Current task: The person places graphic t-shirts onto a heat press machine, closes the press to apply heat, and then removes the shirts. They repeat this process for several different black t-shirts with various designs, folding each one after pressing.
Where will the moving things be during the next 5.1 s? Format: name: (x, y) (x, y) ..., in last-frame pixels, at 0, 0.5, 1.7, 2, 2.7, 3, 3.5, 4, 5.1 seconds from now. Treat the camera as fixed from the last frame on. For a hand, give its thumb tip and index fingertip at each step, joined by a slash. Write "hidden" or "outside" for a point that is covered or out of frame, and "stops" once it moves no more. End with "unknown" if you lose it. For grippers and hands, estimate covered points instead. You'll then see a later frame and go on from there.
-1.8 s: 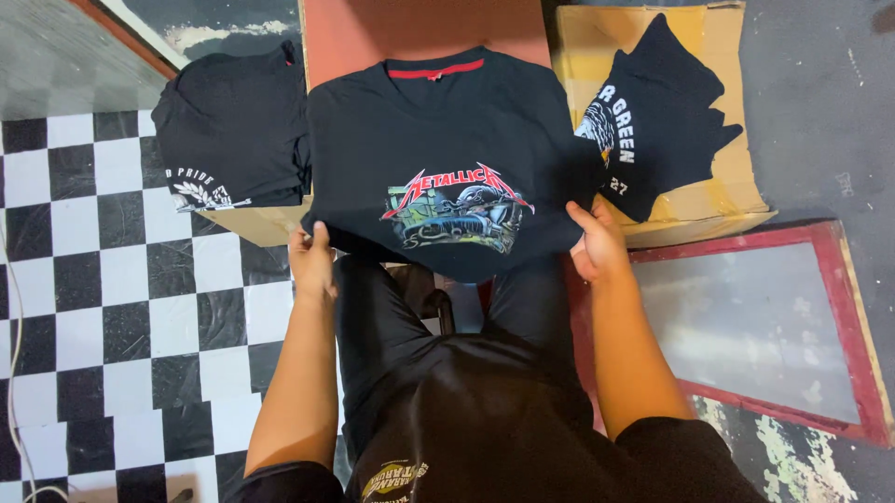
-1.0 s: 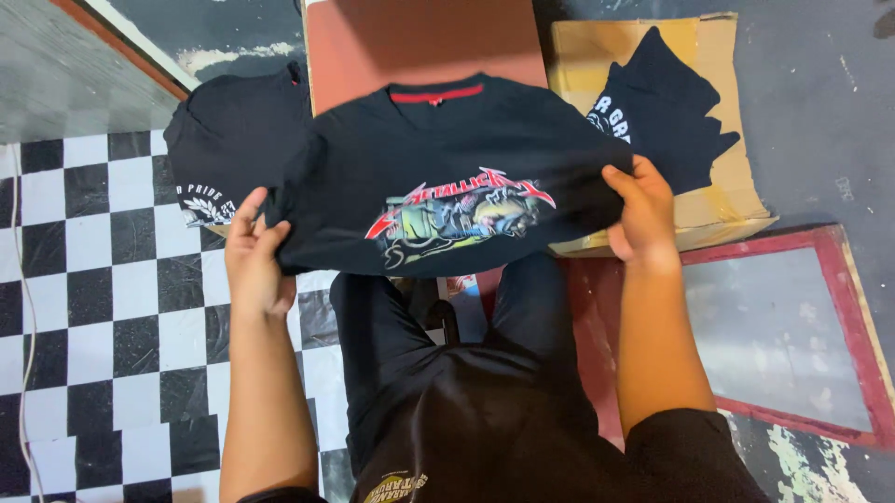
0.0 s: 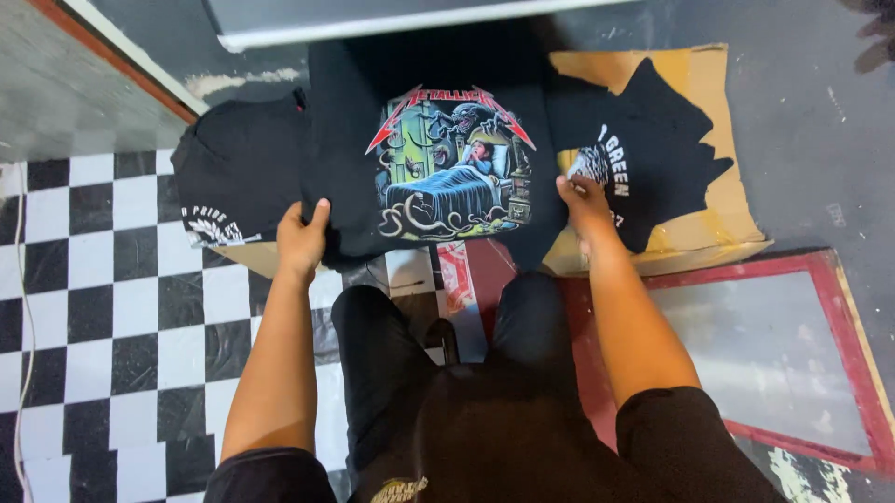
black Metallica t-shirt: (441, 151) (446, 159) (444, 182) (445, 186) (451, 211) (455, 225) (433, 168) (432, 174) (441, 174)
left hand: (327, 202)/(326, 204) (317, 229)/(327, 235) (318, 238)/(313, 239) (310, 243)/(312, 235) (324, 249)/(323, 246) (255, 234)/(234, 218) (309, 147)/(258, 104) (311, 228)/(315, 234) (372, 301)/(328, 252)
right hand: (560, 181)/(571, 176) (572, 186)/(577, 187) (569, 202)/(580, 207) (597, 202)/(598, 188) (582, 209)/(586, 200) (667, 178)/(675, 152) (536, 114)/(566, 73) (548, 187)/(557, 191) (539, 272)/(572, 217)

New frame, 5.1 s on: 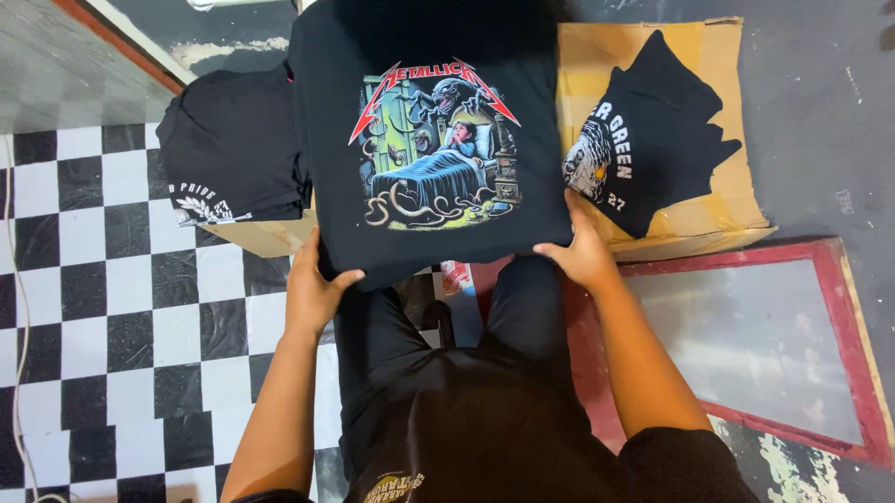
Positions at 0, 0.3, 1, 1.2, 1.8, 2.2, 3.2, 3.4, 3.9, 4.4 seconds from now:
black Metallica t-shirt: (434, 144) (430, 133) (434, 146) (438, 155) (438, 172) (442, 155) (432, 114) (431, 108) (433, 81) outside
left hand: (363, 278)/(316, 227) (354, 242)/(308, 198) (359, 217)/(310, 175) (321, 230)/(303, 176) (304, 215)/(283, 176) (288, 180)/(273, 140) (340, 192)/(311, 185) (339, 192)/(312, 183) (356, 211)/(320, 182) (424, 172)/(403, 141)
right hand: (536, 247)/(571, 190) (532, 219)/(564, 175) (533, 186)/(554, 168) (550, 202)/(571, 170) (585, 172)/(603, 125) (592, 147)/(614, 107) (536, 171)/(560, 157) (536, 169)/(558, 154) (528, 181)/(563, 143) (469, 170)/(484, 134)

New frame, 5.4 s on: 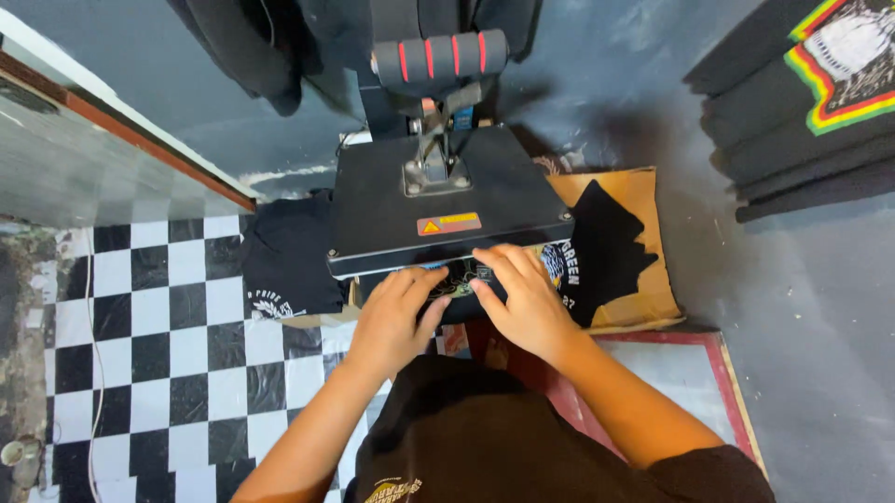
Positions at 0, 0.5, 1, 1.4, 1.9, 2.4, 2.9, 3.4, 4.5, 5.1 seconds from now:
heat press lid with handle: (445, 196) (445, 196) (442, 227) (439, 231) (433, 224) (439, 240) (437, 237) (439, 238) (434, 244) (434, 244)
left hand: (445, 303)/(444, 273) (394, 109)/(378, 20) (409, 113)/(402, 59) (408, 141)/(398, 84) (422, 328)/(430, 294) (436, 331)/(437, 322) (432, 333)/(437, 321) (430, 338)/(438, 323) (431, 335)/(435, 321) (432, 343)/(438, 321)
right hand: (475, 285)/(478, 253) (421, 116)/(424, 28) (432, 116)/(425, 59) (430, 143)/(421, 85) (471, 318)/(445, 292) (462, 332)/(452, 327) (461, 327)/(451, 320) (461, 324)/(457, 319) (458, 333)/(450, 323) (460, 342)/(450, 323)

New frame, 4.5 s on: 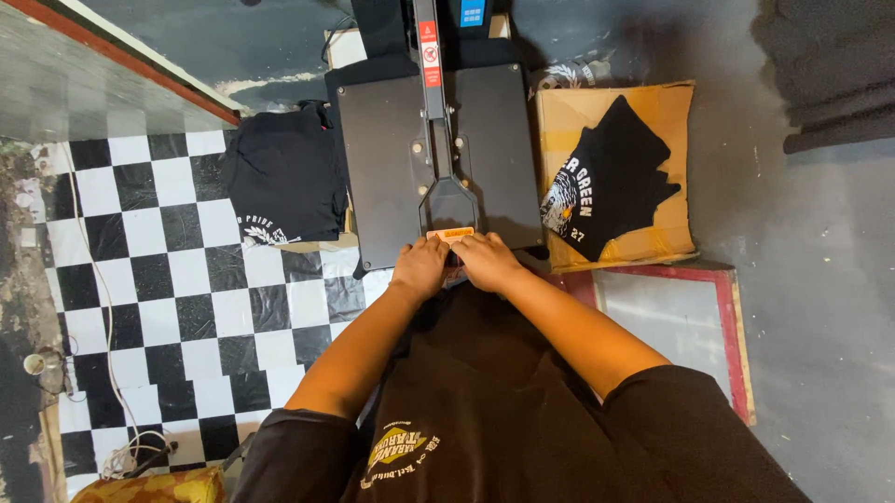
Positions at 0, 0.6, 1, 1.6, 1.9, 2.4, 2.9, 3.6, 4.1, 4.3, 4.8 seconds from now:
black Metallica t-shirt: (414, 268) (414, 268) (414, 268) (414, 268) (414, 268) (414, 268) (414, 268) (409, 312) (410, 316) (412, 325) (416, 348)
heat press lid with handle: (439, 165) (439, 166) (440, 139) (441, 148) (438, 141) (405, 135) stops
left hand: (437, 263)/(441, 249) (438, 273)/(443, 250) (444, 245)/(439, 211) (399, 5)/outside (393, 0)/outside (380, 225)/(380, 203) (423, 249)/(421, 232) (342, 275)/(334, 272) (343, 290)/(338, 295) (332, 289)/(337, 293) (311, 275)/(313, 275)
right hand: (465, 262)/(457, 251) (466, 272)/(457, 253) (475, 234)/(481, 209) outside outside (465, 199)/(470, 177) (435, 247)/(431, 233) (512, 246)/(527, 237) (510, 262)/(526, 255) (516, 263)/(523, 257) (541, 253)/(541, 245)

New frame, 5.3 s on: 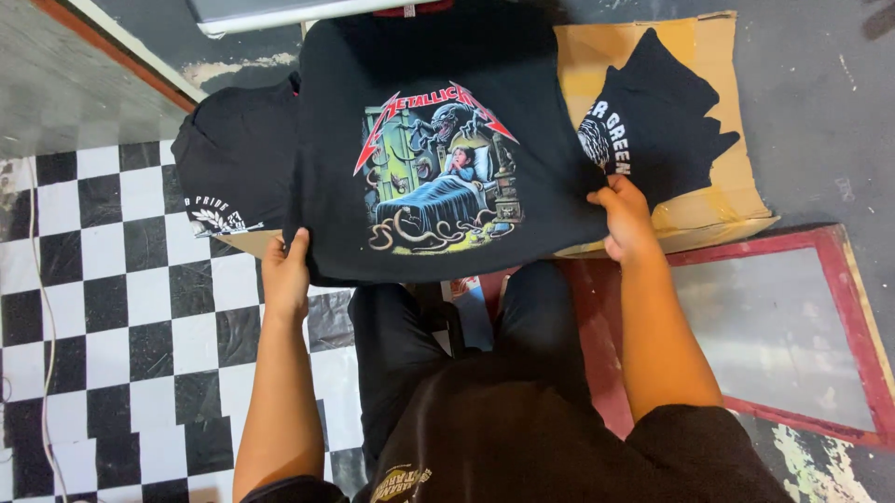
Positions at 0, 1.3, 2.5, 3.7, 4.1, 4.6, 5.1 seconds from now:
black Metallica t-shirt: (439, 156) (437, 199) (424, 309) (420, 358) (417, 332) (412, 321) (470, 304)
left hand: (301, 232)/(306, 235) (258, 248)/(244, 252) (198, 261)/(159, 238) (416, 240)/(407, 228) (426, 241)/(424, 221) (436, 251)/(437, 223) (415, 243)/(412, 210)
right hand: (593, 195)/(594, 187) (624, 169)/(625, 165) (705, 156)/(725, 138) (454, 237)/(455, 216) (446, 237)/(452, 213) (447, 248)/(458, 214) (569, 255)/(583, 228)

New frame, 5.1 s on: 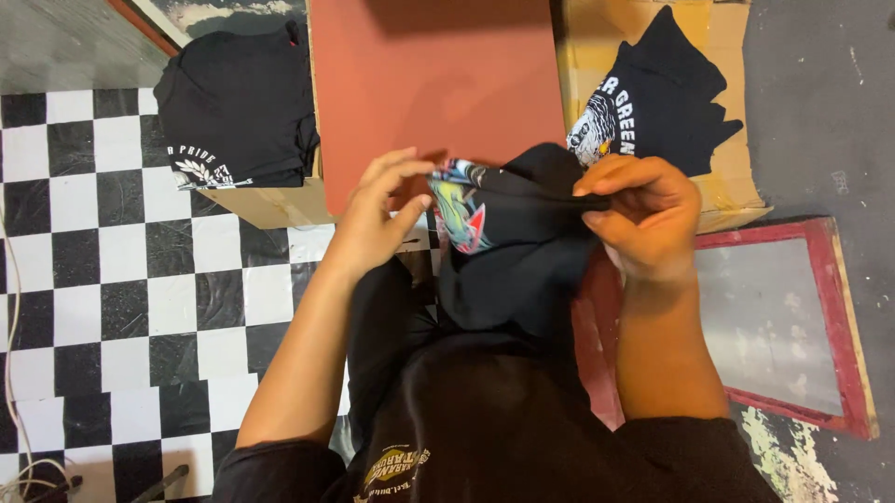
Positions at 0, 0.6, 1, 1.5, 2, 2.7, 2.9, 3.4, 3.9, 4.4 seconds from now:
black Metallica t-shirt: (510, 231) (523, 233) (453, 229) (365, 206) (242, 243) (215, 273) (221, 293) (256, 328) (418, 297) (571, 261)
left hand: (422, 198)/(421, 162) (447, 262)/(449, 239) (349, 238)/(329, 223) (240, 239)/(212, 233) (154, 302)/(130, 301) (118, 340)/(86, 343) (120, 353)/(97, 348) (113, 354)/(98, 333) (275, 293)/(276, 281) (506, 188)/(504, 184)
right hand: (586, 217)/(605, 188) (619, 208)/(641, 187) (569, 178)/(577, 150) (469, 132)/(467, 111) (320, 174)/(306, 161) (274, 203)/(264, 189) (287, 213)/(276, 202) (330, 269)/(319, 260) (504, 255)/(491, 247) (691, 246)/(685, 231)

